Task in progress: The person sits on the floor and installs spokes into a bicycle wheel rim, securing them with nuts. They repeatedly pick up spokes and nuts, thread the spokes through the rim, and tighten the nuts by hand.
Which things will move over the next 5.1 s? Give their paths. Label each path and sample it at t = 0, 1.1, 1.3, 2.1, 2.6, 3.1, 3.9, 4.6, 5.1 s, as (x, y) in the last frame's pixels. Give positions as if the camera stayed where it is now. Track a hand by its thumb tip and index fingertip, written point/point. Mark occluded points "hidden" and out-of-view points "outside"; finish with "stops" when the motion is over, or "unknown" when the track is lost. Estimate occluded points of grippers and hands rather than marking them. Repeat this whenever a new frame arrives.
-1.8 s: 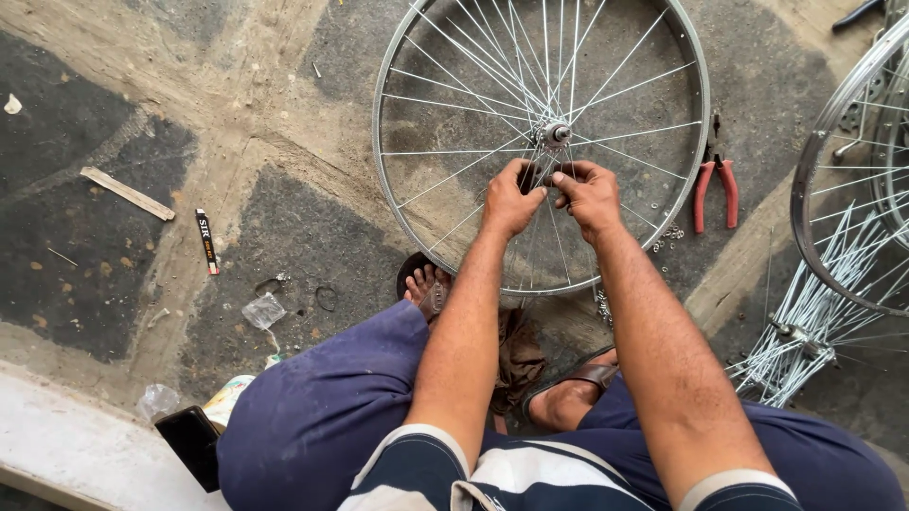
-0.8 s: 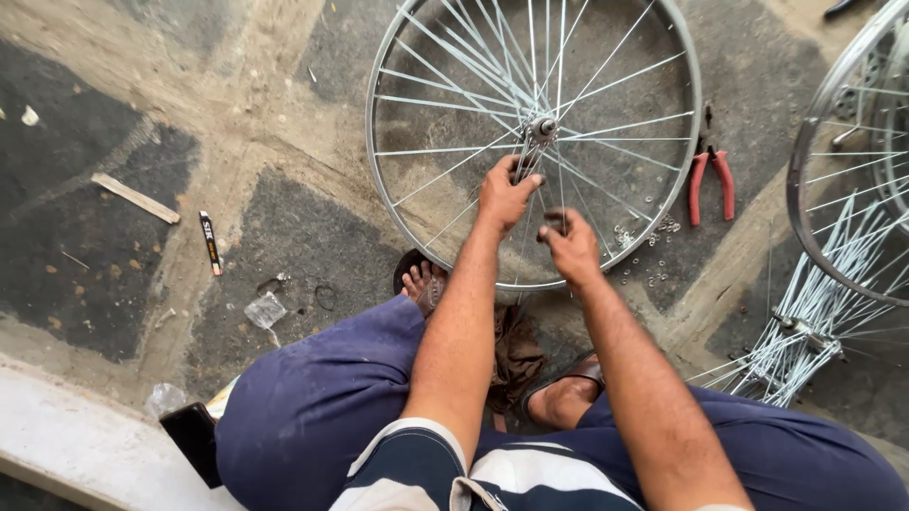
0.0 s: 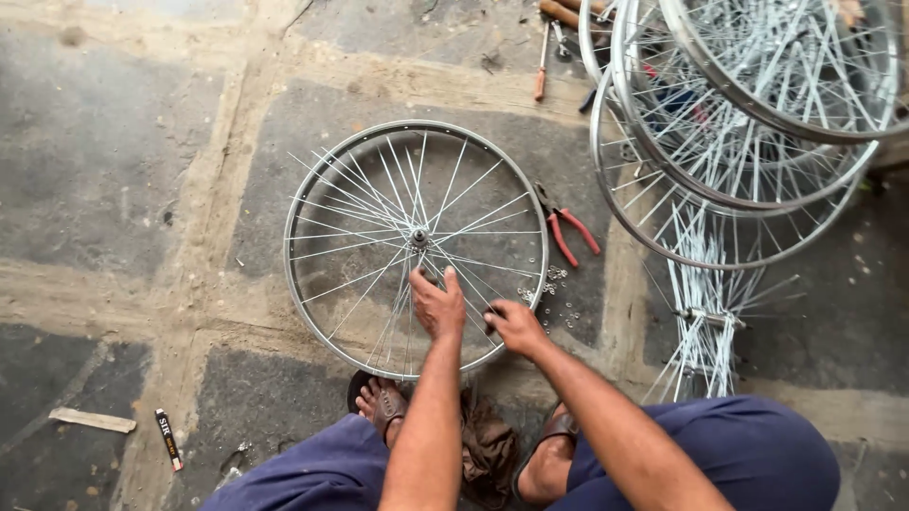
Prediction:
silver spoked bicycle wheel: (418, 244) (400, 236) (396, 243) (352, 278) (360, 274) (353, 276) stops
left hand: (448, 270)/(421, 270) (491, 316)/(485, 317) (485, 323)/(477, 324) (467, 310)/(456, 309) stops
right hand: (486, 316)/(485, 316) (514, 301)/(526, 290) (507, 304)/(519, 291) (589, 302)/(591, 295) (570, 280)/(571, 274) (549, 305)/(544, 299) (532, 345)/(533, 341) (501, 315)/(496, 305) (487, 318)/(491, 306)

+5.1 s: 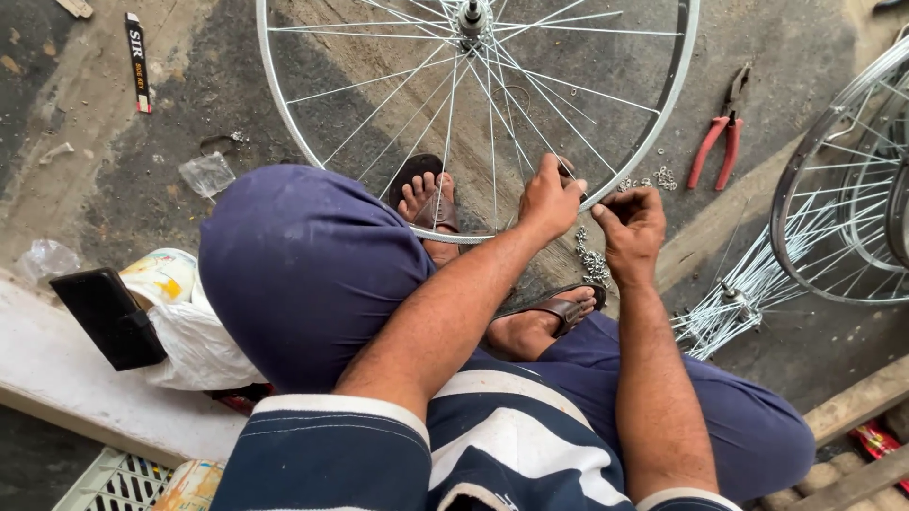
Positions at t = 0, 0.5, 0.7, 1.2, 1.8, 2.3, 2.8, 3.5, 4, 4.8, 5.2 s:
silver spoked bicycle wheel: (474, 30) (476, 34) (480, 32) (482, 39) (496, 40) (480, 45) (484, 42) (477, 36) (477, 39) (469, 36) (468, 36)
small metal spoke nut: (596, 207) (592, 212) (595, 209) (578, 217) hidden hidden hidden hidden hidden hidden hidden
right hand: (596, 208)/(613, 200) (592, 208)/(609, 206) (589, 207)/(608, 206) (581, 215)/(587, 202) (625, 228)/(634, 221) (610, 241)/(616, 233) (607, 213)/(607, 216) (616, 217)/(618, 208) (623, 223)/(627, 213) (635, 197)/(643, 196) (644, 206)/(650, 199)

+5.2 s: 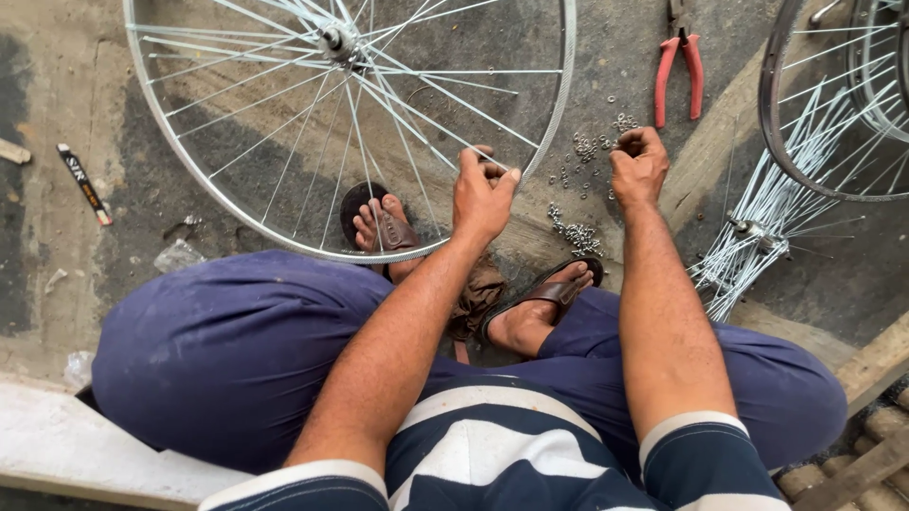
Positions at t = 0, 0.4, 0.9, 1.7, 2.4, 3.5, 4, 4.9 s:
silver spoked bicycle wheel: (347, 53) (342, 58) (343, 56) (346, 49) (386, 47) (354, 44) (346, 48) (340, 39)
small metal spoke nut: hidden hidden hidden (551, 185) (555, 171) (517, 201) (508, 201) (508, 196)
left hand: (513, 173)/(489, 152) (510, 176)/(485, 154) (505, 177)/(484, 161) (509, 174)/(485, 152) (490, 175)/(448, 148) (501, 170)/(486, 164) (501, 177)/(484, 155) (500, 176)/(481, 155)
right hand: (617, 150)/(622, 140) (575, 191)/(573, 181) (555, 204)/(553, 208) (561, 172)/(564, 173) (563, 159)/(567, 150) (514, 198)/(532, 194) (511, 194)/(514, 185) (512, 191)/(511, 182)

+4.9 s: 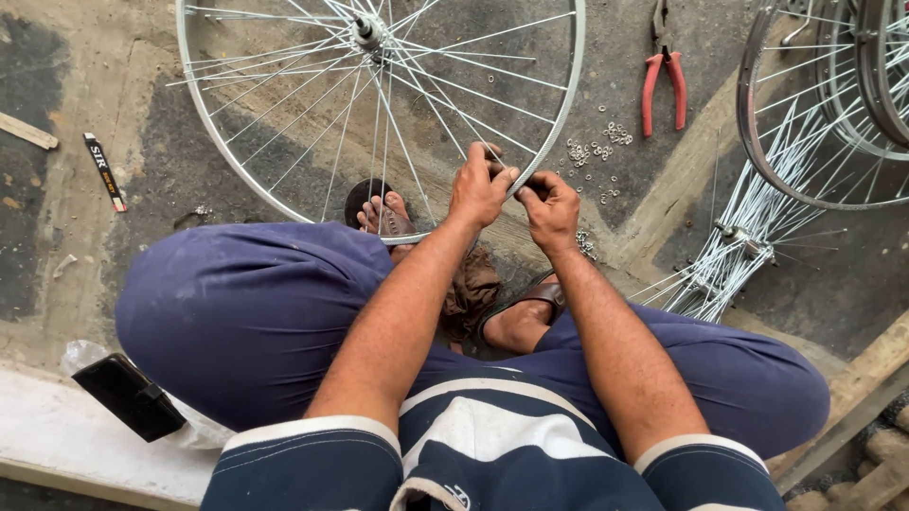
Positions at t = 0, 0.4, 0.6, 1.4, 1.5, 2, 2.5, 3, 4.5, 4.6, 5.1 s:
silver spoked bicycle wheel: (376, 44) (377, 40) (377, 43) (378, 39) (380, 39) (379, 38) (383, 48) (378, 45) (407, 61) (406, 56) (410, 36)
left hand: (512, 171)/(494, 154) (512, 170)/(495, 152) (514, 167)/(495, 148) (514, 168)/(495, 149) (514, 168)/(495, 149) (514, 168)/(495, 147) (519, 168)/(501, 146) (514, 169)/(493, 149) (525, 183)/(536, 173) (529, 183)/(537, 167) (538, 162)/(546, 145)
right hand: (522, 187)/(522, 179) (522, 186)/(523, 178) (522, 185)/(522, 175) (618, 161)/(622, 154) (613, 156)/(618, 149) (617, 149)/(622, 149) (580, 201)/(572, 194) (561, 209)/(558, 209) (561, 171)/(565, 164) (560, 168)/(564, 161) (571, 147)/(577, 139)

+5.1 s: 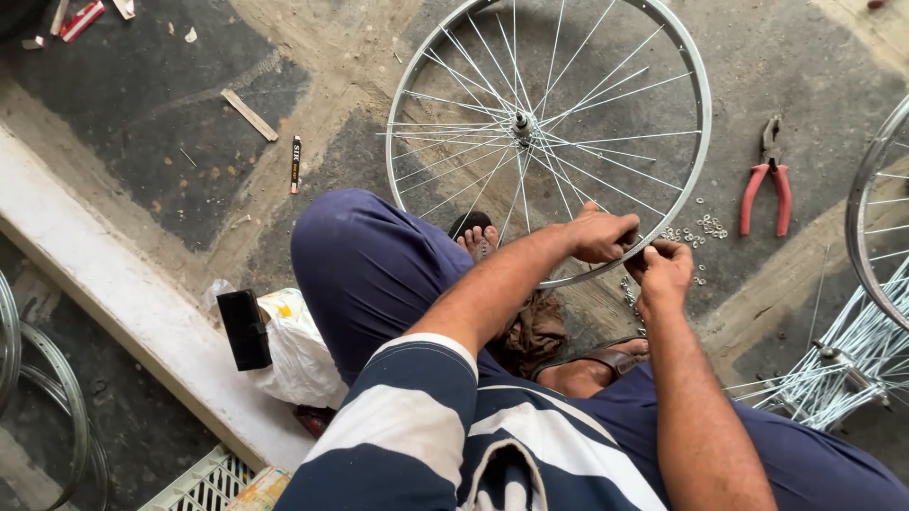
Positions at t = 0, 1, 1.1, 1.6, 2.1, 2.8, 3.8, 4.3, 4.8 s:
silver spoked bicycle wheel: (537, 135) (539, 130) (537, 129) (536, 129) (544, 125) (542, 131) (520, 132) (522, 132) (512, 131)
left hand: (619, 250)/(629, 239) (623, 248)/(637, 236) (623, 247)/(638, 231) (626, 245)/(638, 234) (541, 167)/(523, 155) (541, 224)/(532, 210) (593, 243)/(583, 237) (594, 243)/(586, 238) (594, 247)/(579, 229)
right hand: (651, 248)/(657, 243) (657, 242)/(665, 237) (657, 242)/(664, 237) (658, 239)/(665, 234) (663, 239)/(671, 232) (664, 237)/(670, 232) (602, 266)/(618, 260) (606, 267)/(617, 258) (598, 268)/(601, 257)

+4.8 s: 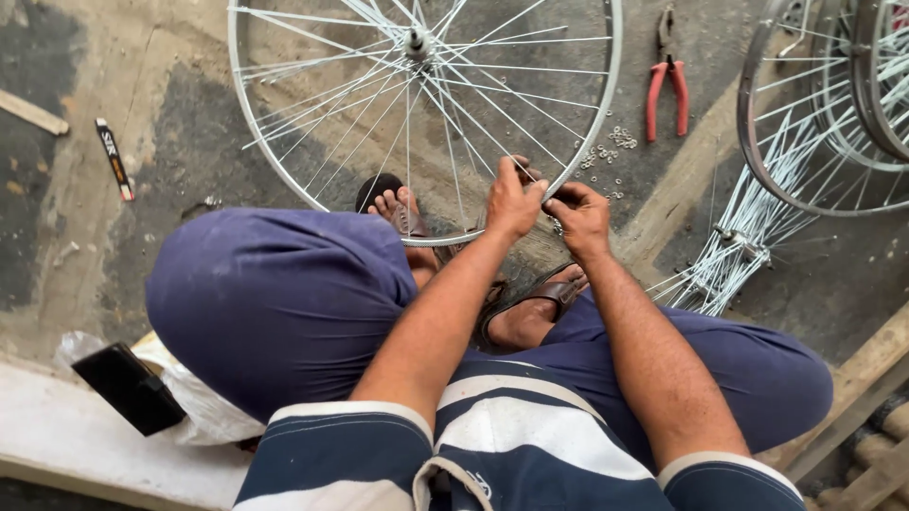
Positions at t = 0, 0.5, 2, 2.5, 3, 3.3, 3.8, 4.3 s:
silver spoked bicycle wheel: (420, 51) (427, 52) (428, 56) (425, 60) (431, 63) stops
left hand: (543, 182)/(523, 163) (545, 182)/(523, 163) (546, 185)/(523, 158) (547, 187)/(522, 161) (543, 188)/(524, 166) (540, 186)/(523, 172) (526, 177)/(520, 177) (526, 170)/(521, 171)
right hand: (549, 203)/(550, 190) (552, 201)/(552, 190) (552, 204)/(554, 191) (566, 198)/(567, 186) (592, 156)/(598, 156) (591, 164)/(609, 159) (605, 167)/(605, 161) (608, 181)/(609, 172)

